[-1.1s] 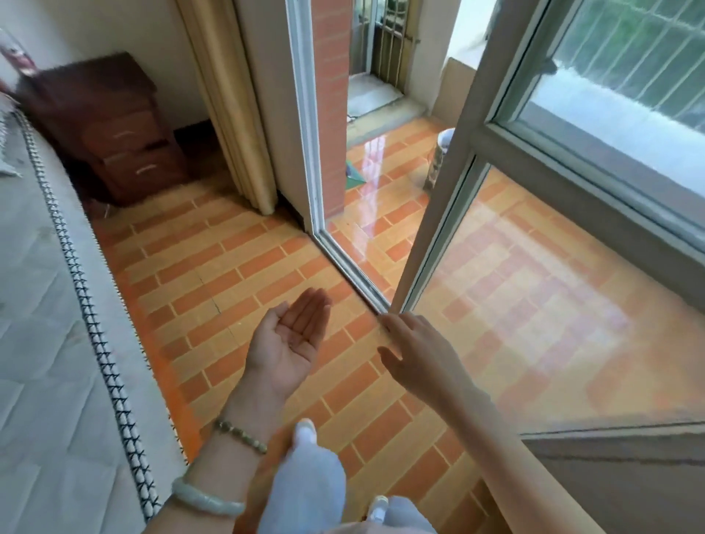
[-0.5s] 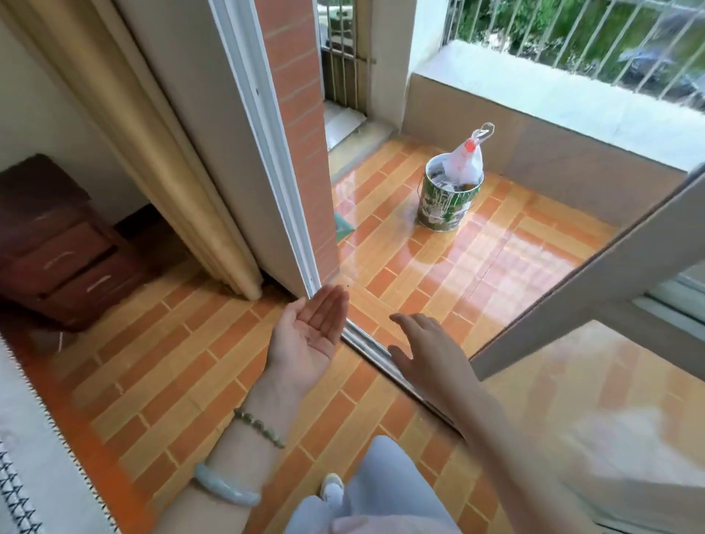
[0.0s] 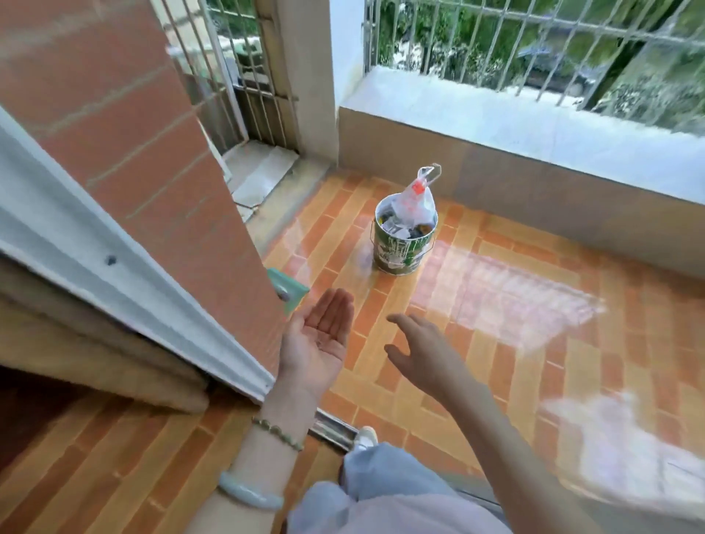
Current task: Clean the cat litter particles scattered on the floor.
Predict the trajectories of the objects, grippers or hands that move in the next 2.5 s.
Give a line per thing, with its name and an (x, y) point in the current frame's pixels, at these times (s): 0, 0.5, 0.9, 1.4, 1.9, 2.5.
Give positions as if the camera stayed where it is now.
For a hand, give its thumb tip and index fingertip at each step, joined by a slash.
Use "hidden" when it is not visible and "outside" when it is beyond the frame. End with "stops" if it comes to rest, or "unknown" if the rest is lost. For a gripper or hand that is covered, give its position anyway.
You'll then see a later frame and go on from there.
tiny cat litter particles: (321, 337) (376, 174) (398, 122) (400, 153) hidden hidden
left hand: (318, 299)/(343, 292) (378, 157)/(395, 148) (403, 113)/(417, 105) (402, 149)/(414, 144) (398, 195)/(399, 205) (396, 176)/(396, 186)
right hand: (385, 340)/(385, 309) (423, 196)/(424, 181) (441, 138)/(442, 130) (439, 162)/(438, 158) (429, 204)/(429, 201) (435, 184)/(436, 180)

